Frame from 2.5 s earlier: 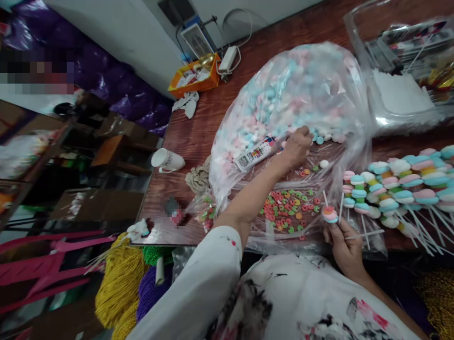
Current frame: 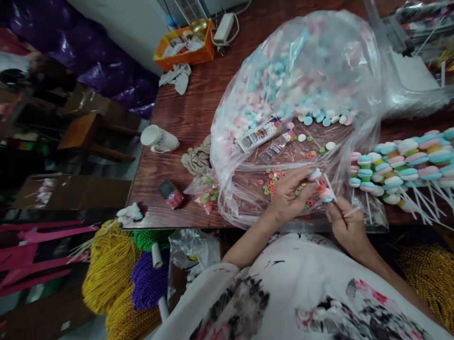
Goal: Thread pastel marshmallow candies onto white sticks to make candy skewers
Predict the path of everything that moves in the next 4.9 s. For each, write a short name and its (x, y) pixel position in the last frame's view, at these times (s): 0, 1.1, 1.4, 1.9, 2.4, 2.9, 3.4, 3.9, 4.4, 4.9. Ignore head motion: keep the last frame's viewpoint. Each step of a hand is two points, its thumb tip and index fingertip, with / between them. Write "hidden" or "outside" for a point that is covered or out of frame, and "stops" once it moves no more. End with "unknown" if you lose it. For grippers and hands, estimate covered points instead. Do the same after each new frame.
white sticks with partly threaded candy skewer: (328, 197) (356, 197) (374, 199) (353, 197) (376, 197) (369, 197) (355, 198) stops
blue and pink marshmallow: (314, 175) (357, 182) (384, 185) (357, 182) (389, 182) (379, 183) (358, 182) stops
left hand: (314, 186)/(318, 170) (309, 160)/(313, 161) (301, 189)/(303, 191) (298, 217)/(304, 218) (304, 220)/(309, 221) (304, 219)/(310, 218) (247, 190)/(250, 186) (265, 197)/(269, 195) (264, 198)/(265, 194) (276, 195)/(279, 192)
right hand: (327, 206)/(327, 216) (349, 205)/(347, 208) (361, 206)/(362, 217) (342, 203)/(346, 213) (358, 200)/(365, 211) (351, 202)/(359, 213) (342, 203)/(347, 217) (348, 206)/(348, 218) (346, 208)/(347, 221) (344, 207)/(347, 217)

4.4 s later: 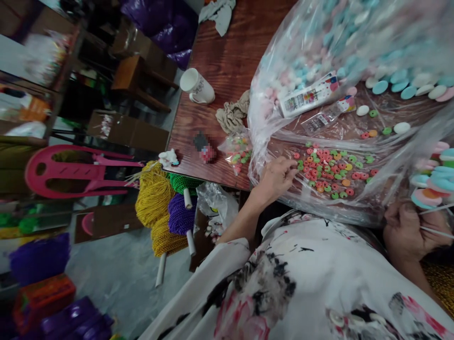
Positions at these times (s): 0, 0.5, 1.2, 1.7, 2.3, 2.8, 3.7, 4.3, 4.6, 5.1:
white sticks with partly threaded candy skewer: (426, 199) (424, 199) (426, 199) (411, 197) (403, 197) (402, 195) (388, 189) (385, 209) (379, 203) (385, 206)
blue and pink marshmallow: (442, 179) (442, 180) (443, 182) (420, 182) (409, 181) (410, 179) (383, 170) (379, 188) (376, 181) (381, 187)
left hand: (296, 171)/(297, 167) (312, 171)/(314, 169) (320, 161)/(324, 162) (351, 131)/(357, 134) (364, 129)/(368, 131) (372, 134)/(365, 135) (397, 152)/(387, 152) (379, 179)/(376, 176) (376, 175)/(380, 174) (371, 185)/(384, 181)
right hand: (402, 206)/(396, 219) (400, 204)/(397, 215) (405, 204)/(398, 215) (394, 204)/(386, 204) (390, 203)/(381, 203) (390, 202)/(379, 203) (382, 196)/(378, 214) (378, 219)/(378, 235) (369, 211)/(370, 228) (374, 213)/(374, 230)

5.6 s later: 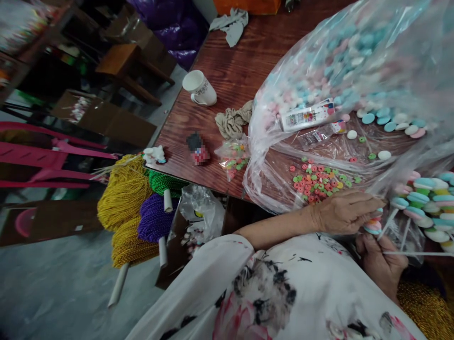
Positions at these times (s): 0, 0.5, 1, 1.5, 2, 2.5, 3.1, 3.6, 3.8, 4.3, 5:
white sticks with partly threaded candy skewer: (376, 224) (381, 225) (371, 223) (361, 222) (355, 216) (355, 215) (353, 216) (355, 215) (356, 215) (358, 216) (362, 213)
blue and pink marshmallow: (375, 207) (384, 209) (369, 207) (357, 206) (349, 201) (347, 200) (346, 201) (348, 200) (350, 200) (355, 201) (362, 199)
orange candy ring: hidden hidden hidden (355, 200) (347, 196) (344, 195) (343, 196) (346, 195) (348, 196) hidden hidden
green candy ring: hidden hidden hidden hidden hidden hidden hidden (356, 191) (358, 192) (363, 191) (370, 191)
left hand: (375, 218)/(384, 211) (366, 215)/(379, 208) (316, 183)/(318, 179) (328, 185)/(322, 186) (360, 194)/(346, 191) (357, 190)/(345, 188) (354, 195)/(342, 192) (358, 191)/(356, 188) (357, 194)/(358, 190) (363, 199)/(376, 196) (370, 198)/(375, 190)

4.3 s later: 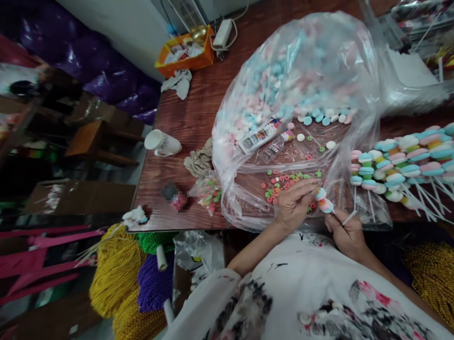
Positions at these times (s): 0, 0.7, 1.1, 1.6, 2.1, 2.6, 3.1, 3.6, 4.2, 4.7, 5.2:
white sticks with partly threaded candy skewer: (327, 207) (330, 203) (331, 202) (338, 200) (345, 199) (343, 198) (348, 196) (333, 205) (334, 210) (337, 206) (339, 204)
blue and pink marshmallow: (321, 195) (325, 191) (326, 191) (334, 188) (341, 188) (339, 187) (345, 184) (326, 195) (325, 199) (331, 195) (333, 194)
green candy ring: (315, 186) (322, 183) (327, 183) (332, 183) (341, 182) (339, 182) (345, 179) (322, 191) (322, 193) hidden hidden
white and blue marshmallow: hidden hidden hidden hidden hidden hidden (328, 136) (318, 181) (316, 184) (330, 182) (328, 177)
left hand: (316, 193)/(323, 187) (323, 190)/(326, 181) (323, 189)/(327, 181) (318, 170)/(323, 161) (331, 134)/(334, 133) (305, 126)/(310, 128) (330, 138)/(332, 133) (319, 188)/(320, 180) (317, 191)/(317, 180) (320, 195)/(339, 185) (336, 182)/(330, 167)
right hand: (326, 214)/(326, 225) (328, 210)/(329, 223) (329, 208)/(325, 216) (335, 206)/(333, 215) (341, 205)/(340, 218) (340, 204)/(335, 213) (346, 201)/(339, 209) (333, 213)/(339, 228) (336, 217)/(338, 229) (333, 214)/(331, 224) unknown

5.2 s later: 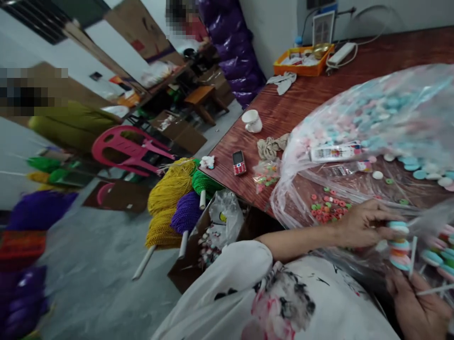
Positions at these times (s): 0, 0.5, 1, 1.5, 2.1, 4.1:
white sticks with partly threaded candy skewer: (395, 261) (396, 260) (409, 257) outside outside outside
blue and pink marshmallow: (393, 247) (396, 247) (408, 241) outside outside outside
green candy ring: hidden hidden (408, 235) hidden hidden outside
white and blue marshmallow: (398, 228) (396, 233) (416, 229) outside outside outside
left hand: (408, 237)/(405, 219) (392, 237)/(404, 228) (402, 234)/(431, 235) outside outside (406, 220)/(402, 221)

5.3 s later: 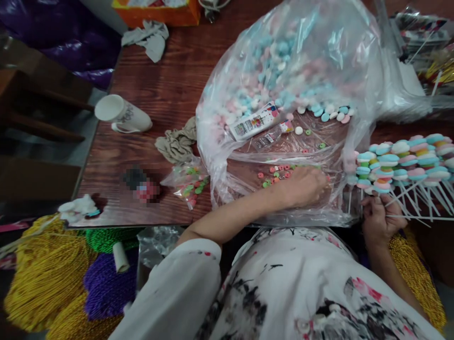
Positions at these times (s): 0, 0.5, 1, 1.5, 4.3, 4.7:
white sticks with partly threaded candy skewer: (382, 187) (378, 187) (379, 185) (375, 185) hidden (351, 189)
white and blue marshmallow: (389, 160) (385, 160) (382, 157) (379, 158) hidden (350, 158)
small clear candy wrapper: (275, 136) (275, 136) (275, 136) (275, 136) (127, 165) (151, 88)
left hand: (320, 190)/(319, 188) (330, 224)/(321, 208) (317, 222)/(315, 223) (304, 174)/(304, 166) (131, 157)/(147, 176) (157, 98)/(159, 94)

